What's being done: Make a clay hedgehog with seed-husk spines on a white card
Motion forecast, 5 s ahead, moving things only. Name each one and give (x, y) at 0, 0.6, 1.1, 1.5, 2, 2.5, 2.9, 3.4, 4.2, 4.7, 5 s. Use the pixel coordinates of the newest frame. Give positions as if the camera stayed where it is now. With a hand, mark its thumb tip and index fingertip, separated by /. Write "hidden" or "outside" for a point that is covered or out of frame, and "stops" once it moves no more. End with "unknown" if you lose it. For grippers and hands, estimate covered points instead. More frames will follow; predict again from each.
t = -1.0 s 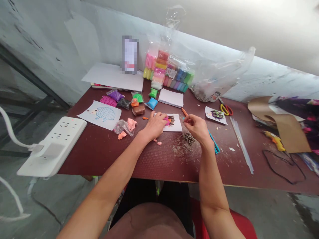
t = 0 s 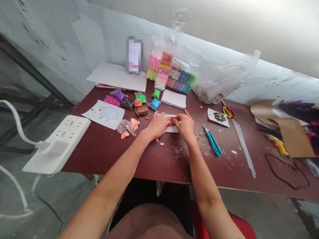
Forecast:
dark seed husk: hidden hidden hidden hidden hidden hidden (185, 137) (191, 126) (175, 119) stops
right hand: (175, 119)/(173, 120) (175, 120)/(173, 121) (176, 117)/(173, 117) (176, 117)/(174, 119) (179, 116)/(176, 117) (191, 133)/(191, 134) (186, 137)/(186, 138) (190, 129)/(189, 129) (177, 120)/(176, 121) stops

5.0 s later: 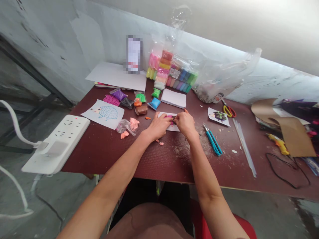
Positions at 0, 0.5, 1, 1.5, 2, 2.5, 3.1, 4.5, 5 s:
dark seed husk: hidden hidden (188, 135) (185, 125) (174, 120) (173, 121) (173, 121) (175, 122) hidden
right hand: (176, 119)/(175, 121) (185, 118)/(184, 119) (191, 135)/(189, 135) (188, 125)/(184, 126) (176, 120)/(175, 121) (175, 120)/(174, 121) (175, 120)/(174, 121) (181, 122)/(179, 122) (179, 122)/(177, 122)

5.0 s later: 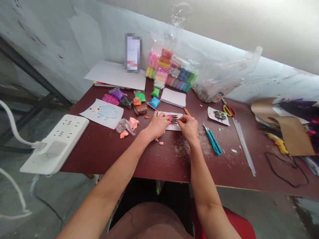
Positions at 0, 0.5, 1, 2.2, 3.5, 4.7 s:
right hand: (179, 121)/(177, 122) (179, 121)/(176, 122) (178, 122)/(178, 125) (176, 122)/(176, 126) (180, 118)/(179, 123) (192, 128)/(193, 130)

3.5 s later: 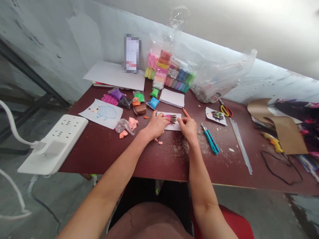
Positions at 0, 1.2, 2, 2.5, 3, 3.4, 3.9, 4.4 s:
dark seed husk: hidden (190, 128) (171, 115) (170, 115) (171, 115) hidden hidden hidden
dark seed husk: hidden hidden hidden hidden hidden (186, 133) (188, 125) (173, 114)
right hand: (178, 118)/(178, 123) (190, 128)/(191, 130) (173, 113)/(171, 114) (172, 113)/(170, 114) (180, 113)/(177, 113) (187, 135)/(188, 136) (190, 127)/(186, 129) (175, 115)/(172, 115)

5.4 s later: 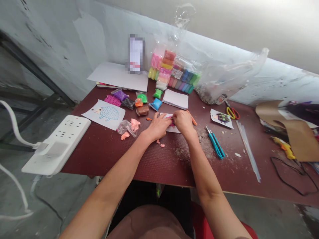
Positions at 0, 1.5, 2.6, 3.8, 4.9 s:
dark seed husk: hidden hidden (187, 135) (174, 119) (174, 119)
right hand: (175, 116)/(173, 118) (191, 120)/(189, 121) (190, 136)/(187, 136) (177, 117)/(176, 119) (176, 118)/(176, 121)

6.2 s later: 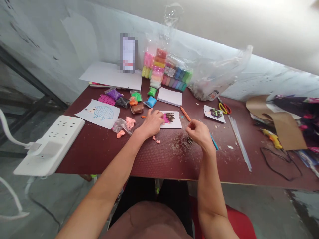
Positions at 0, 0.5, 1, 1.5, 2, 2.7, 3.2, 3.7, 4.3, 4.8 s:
dark seed husk: (188, 126) (172, 116) (169, 117) (169, 116) (169, 117) (169, 118) hidden hidden hidden hidden
dark seed husk: hidden hidden hidden hidden hidden (187, 136) (189, 132) (171, 119) stops
right hand: (188, 129)/(187, 130) (174, 117)/(172, 116) (171, 117)/(170, 118) (171, 116)/(170, 118) (171, 117)/(170, 119) (188, 136)/(189, 138) (191, 133)/(189, 134) (173, 120)/(169, 120) (171, 117)/(168, 121) (171, 117)/(169, 119)

